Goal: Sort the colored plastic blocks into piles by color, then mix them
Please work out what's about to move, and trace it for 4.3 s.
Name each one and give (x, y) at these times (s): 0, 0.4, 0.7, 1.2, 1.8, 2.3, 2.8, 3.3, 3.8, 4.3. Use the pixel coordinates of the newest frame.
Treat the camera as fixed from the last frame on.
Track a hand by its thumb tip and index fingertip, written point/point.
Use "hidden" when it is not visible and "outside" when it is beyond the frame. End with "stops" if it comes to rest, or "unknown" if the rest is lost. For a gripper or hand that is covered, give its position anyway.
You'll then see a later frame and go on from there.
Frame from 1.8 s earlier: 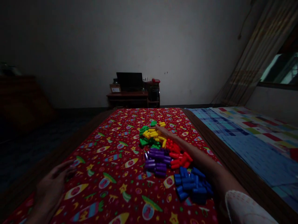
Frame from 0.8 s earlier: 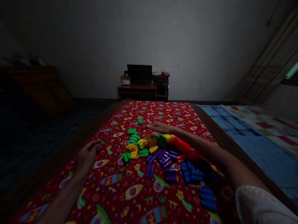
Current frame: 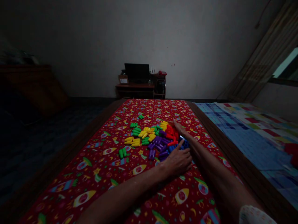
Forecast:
left hand: (192, 166)/(190, 161) (154, 150)/(155, 147) (132, 139)/(136, 136) (114, 133)/(116, 129) (120, 127)/(121, 124) (135, 123)/(139, 121) (128, 172)/(134, 155) (127, 151)/(127, 136) (111, 154)/(110, 142) (123, 167)/(119, 146)
right hand: (173, 118)/(165, 122) (143, 113)/(136, 119) (147, 109)/(142, 115) (132, 137)/(132, 130) (132, 117)/(131, 123) (133, 130)/(126, 133) (152, 132)/(149, 131) (133, 164)/(126, 153) (132, 187)/(120, 172) (145, 151)/(142, 135)

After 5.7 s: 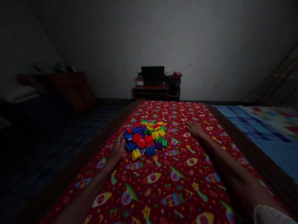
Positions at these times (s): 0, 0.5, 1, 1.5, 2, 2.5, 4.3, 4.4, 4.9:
yellow two-stud block: (136, 154) (136, 154) (137, 159) (139, 173) (137, 174) (136, 173) (166, 153) (165, 154) (164, 171)
blue two-stud block: hidden hidden hidden (145, 176) (144, 176) (146, 174) (168, 159) (167, 161) (167, 168)
blue three-stud block: (150, 150) (150, 150) (153, 156) (158, 185) (155, 187) (157, 184) (176, 161) (176, 162) (179, 167)
red three-stud block: hidden hidden hidden hidden hidden hidden (186, 155) (186, 156) (192, 173)
red three-stud block: hidden hidden hidden hidden hidden hidden (173, 150) (172, 151) (170, 156)
red three-stud block: hidden hidden hidden hidden hidden hidden (169, 141) (167, 142) (162, 148)
blue three-stud block: hidden hidden hidden hidden hidden hidden (162, 145) (160, 146) (153, 151)
yellow two-stud block: hidden hidden hidden (175, 144) (174, 146) (178, 147) (185, 143) (184, 143) (184, 148)
left hand: (124, 139)/(124, 133) (124, 133)/(122, 127) (148, 124)/(151, 124) (157, 124)/(160, 122) (170, 118)/(172, 120) unknown
right hand: (189, 127)/(188, 123) (205, 144)/(202, 138) (211, 142)/(210, 137) (210, 142)/(210, 136) (210, 141)/(209, 136) (210, 141)/(210, 136) (185, 124)/(179, 123) (183, 127)/(177, 125) (181, 134)/(180, 128)

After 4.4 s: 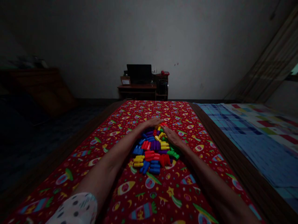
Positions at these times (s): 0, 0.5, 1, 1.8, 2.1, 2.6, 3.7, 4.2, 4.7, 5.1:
yellow two-stud block: (139, 161) (130, 184) stops
blue two-stud block: (145, 167) (142, 176) stops
red three-stud block: (164, 160) (168, 178) stops
red three-stud block: (150, 156) (146, 162) stops
red three-stud block: (147, 146) (139, 153) stops
blue three-stud block: (138, 151) (129, 157) stops
yellow plastic block: hidden (164, 132) (186, 128) (198, 124) stops
yellow plastic block: hidden hidden hidden hidden (166, 145) (184, 137) (191, 127) stops
yellow plastic block: hidden hidden hidden hidden hidden (164, 142) (170, 135) (191, 121) (188, 120) (188, 120)
yellow two-stud block: (164, 146) (159, 153) stops
left hand: (163, 121)/(163, 124) (137, 126)/(140, 126) (128, 135)/(133, 135) stops
right hand: (163, 128)/(159, 127) (162, 136)/(161, 130) (186, 127)/(185, 130) (167, 146)/(168, 147) (168, 148)/(168, 148) (182, 134)/(188, 138) (173, 134)/(175, 138) (193, 125)/(191, 126) (160, 144)/(160, 142) (166, 141)/(164, 141)

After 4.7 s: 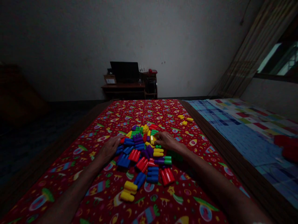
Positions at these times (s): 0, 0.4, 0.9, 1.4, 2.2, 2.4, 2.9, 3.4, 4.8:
yellow plastic block: (153, 140) (158, 140) (154, 141) (191, 121) (191, 124) (191, 124) (191, 124) (191, 124) hidden
small yellow block: hidden hidden hidden hidden (148, 143) (148, 145) (184, 118) (186, 119) hidden
yellow two-stud block: (158, 152) (158, 152) (158, 152) (158, 152) (158, 152) (158, 152) (158, 152) (158, 152) (180, 117)
right hand: (155, 143)/(155, 142) (161, 140)/(159, 139) (153, 144)/(158, 145) (192, 119)/(189, 122) (148, 146)/(153, 149) (150, 147)/(150, 147) (184, 120)/(183, 123) (163, 146)/(162, 146) (181, 121)/(177, 120)

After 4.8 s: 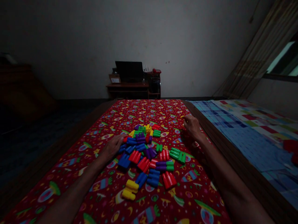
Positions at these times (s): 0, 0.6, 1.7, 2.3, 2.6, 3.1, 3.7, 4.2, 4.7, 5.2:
green three-stud block: (157, 134) hidden hidden hidden hidden (166, 138) stops
yellow plastic block: (148, 128) (155, 124) hidden hidden hidden hidden hidden hidden hidden hidden
yellow block with purple piece: (151, 136) (151, 136) hidden (156, 142) (158, 139) (161, 134) (192, 120) (192, 119) (156, 125) hidden
left hand: (124, 138)/(128, 136) (124, 138)/(128, 137) (135, 134)/(136, 131) (133, 134)/(133, 134) (134, 135)/(133, 135) (133, 135)/(133, 136) (133, 136)/(133, 135) (132, 136)/(132, 133) (139, 131)/(140, 125) (140, 136)/(141, 137)
right hand: (184, 121)/(180, 120) (157, 123)/(158, 126) (149, 135)/(148, 138) (158, 138)/(153, 137) (157, 144)/(154, 143) (164, 131)/(163, 132) (197, 122)/(195, 121) (192, 123)/(193, 121) (160, 129)/(156, 125) (187, 117)/(186, 117)

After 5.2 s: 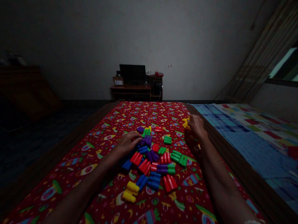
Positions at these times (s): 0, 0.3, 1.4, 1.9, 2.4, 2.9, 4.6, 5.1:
yellow two-stud block: (131, 192) (131, 192) (131, 192) (131, 192) (131, 192) (131, 192) (126, 173) (166, 117)
yellow three-stud block: (133, 134) (132, 134) (147, 131) (169, 119) (189, 123) hidden hidden hidden
left hand: (141, 138)/(142, 138) (130, 135)/(130, 133) (146, 135)/(143, 132) (141, 134)/(142, 131) (142, 131)/(144, 130) (149, 128)/(151, 128) (126, 178)/(130, 165) (143, 151)/(145, 136)
right hand: (189, 120)/(188, 119) (193, 122)/(193, 121) (152, 131)/(151, 134) (170, 121)/(171, 126) (190, 121)/(193, 124) (188, 117)/(189, 123) (152, 130)/(153, 133) (167, 120)/(167, 121)

